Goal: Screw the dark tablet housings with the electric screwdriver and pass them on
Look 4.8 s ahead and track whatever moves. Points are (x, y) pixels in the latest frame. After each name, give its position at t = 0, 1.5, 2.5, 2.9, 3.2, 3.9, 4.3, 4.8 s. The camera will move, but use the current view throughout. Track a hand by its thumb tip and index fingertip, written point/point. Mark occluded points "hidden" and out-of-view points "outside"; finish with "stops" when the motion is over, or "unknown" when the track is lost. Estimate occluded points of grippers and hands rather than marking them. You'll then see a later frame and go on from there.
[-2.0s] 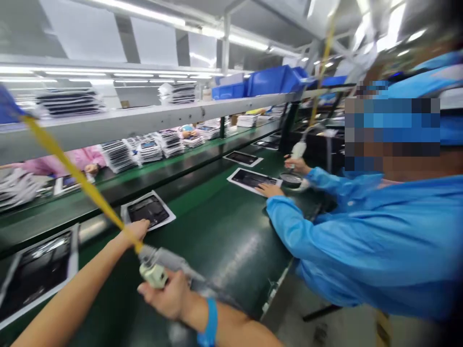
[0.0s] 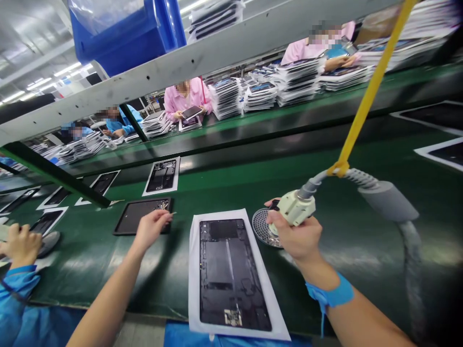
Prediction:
white electric screwdriver: (294, 209) (296, 213) (290, 208) (231, 201) (213, 199) (210, 201) stops
left hand: (169, 216)/(170, 216) (198, 214)/(199, 218) (200, 214)/(203, 218) (203, 214)/(206, 219) (203, 214)/(207, 218) (204, 222)/(211, 219) (212, 233)/(213, 229) (211, 230)/(212, 230)
right hand: (268, 210)/(269, 211) (270, 213)/(272, 209) (266, 208)/(272, 203) (216, 204)/(220, 199) (200, 201)/(202, 200) (196, 204)/(201, 200) stops

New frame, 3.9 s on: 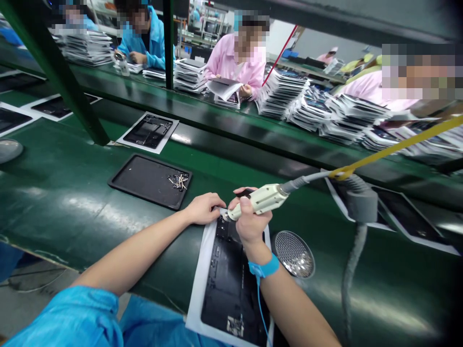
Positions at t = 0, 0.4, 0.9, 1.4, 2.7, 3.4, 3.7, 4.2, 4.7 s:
white electric screwdriver: (260, 200) (268, 200) (266, 200) (259, 201) (252, 201) (251, 202) (251, 202) (256, 201) (272, 200)
left hand: (218, 211)/(225, 211) (224, 225)/(226, 222) (223, 222)/(224, 223) (221, 211)/(223, 214) (221, 210)/(222, 212) (221, 210)/(222, 213) (222, 210)/(222, 213) (222, 209)/(224, 212) (224, 215)/(226, 217)
right hand: (240, 195)/(244, 193) (248, 194)/(251, 192) (247, 195)/(250, 192) (240, 196)/(243, 194) (234, 197)/(234, 196) (234, 197)/(233, 196) (231, 198)/(232, 197) (238, 196)/(240, 195) (251, 193)/(254, 190)

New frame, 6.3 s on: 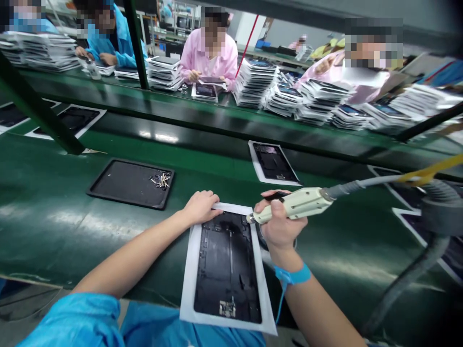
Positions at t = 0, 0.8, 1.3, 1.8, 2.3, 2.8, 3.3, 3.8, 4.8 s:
white electric screwdriver: (297, 205) (275, 231) (281, 226) (343, 209) (358, 218) (350, 216) (343, 212) (353, 212) (317, 195)
dark tablet housing on white sheet: (227, 264) (228, 220) (218, 218) (192, 204) (186, 181) (169, 140) (162, 138) stops
dark tablet housing on white sheet: (274, 162) (274, 162) (274, 162) (274, 162) (274, 162) (274, 162) (269, 149) (253, 218) (233, 250)
round perforated screw tray: (282, 227) (282, 227) (282, 227) (282, 227) (282, 227) (282, 227) (282, 227) (282, 227) (262, 223)
left hand: (220, 211)/(216, 205) (223, 180)/(219, 182) (213, 191)/(201, 190) (199, 201)/(193, 200) (197, 166)/(192, 160) (202, 139)/(199, 137) (244, 166)/(244, 168) (210, 245)/(215, 251) (213, 187)/(210, 192)
right hand: (271, 199)/(276, 196) (251, 233)/(253, 221) (247, 225)/(248, 217) (302, 203)/(297, 199) (306, 211)/(304, 206) (309, 211)/(299, 209) (303, 207)/(297, 208) (309, 206)/(304, 202) (259, 242)/(272, 212)

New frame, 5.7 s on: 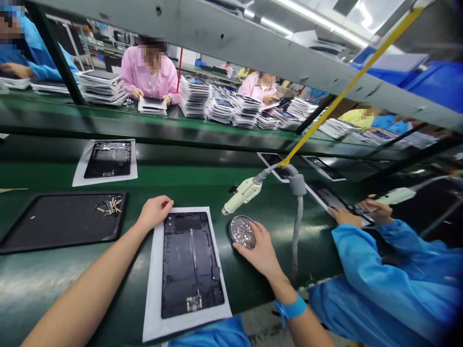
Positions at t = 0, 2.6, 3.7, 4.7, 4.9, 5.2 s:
right hand: (238, 247)/(250, 228) (238, 239)/(244, 219) (233, 246)/(242, 224) (240, 210)/(240, 219) (237, 223)/(245, 231) (235, 215)/(237, 222)

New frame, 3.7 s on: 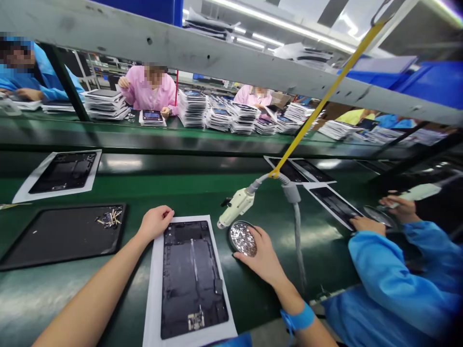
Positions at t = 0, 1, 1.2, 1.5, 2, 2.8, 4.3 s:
right hand: (236, 254)/(244, 231) (241, 217)/(242, 225) (239, 231)/(248, 238) (236, 222)/(239, 229) (233, 231)/(234, 235) (236, 248)/(236, 232) (255, 232)/(250, 238)

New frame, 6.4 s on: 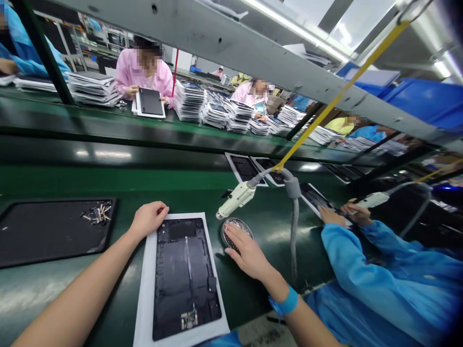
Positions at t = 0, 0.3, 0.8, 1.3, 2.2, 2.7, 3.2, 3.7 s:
round perforated screw tray: (237, 235) (237, 235) (237, 237) (243, 234) (238, 244) (238, 242) (239, 245) (235, 246)
right hand: (228, 247)/(222, 230) (230, 245)/(225, 228) (246, 227)/(246, 229) (234, 247)/(243, 224) (235, 255)/(241, 230) (230, 255)/(242, 230) (235, 258)/(240, 232) (232, 258)/(237, 235)

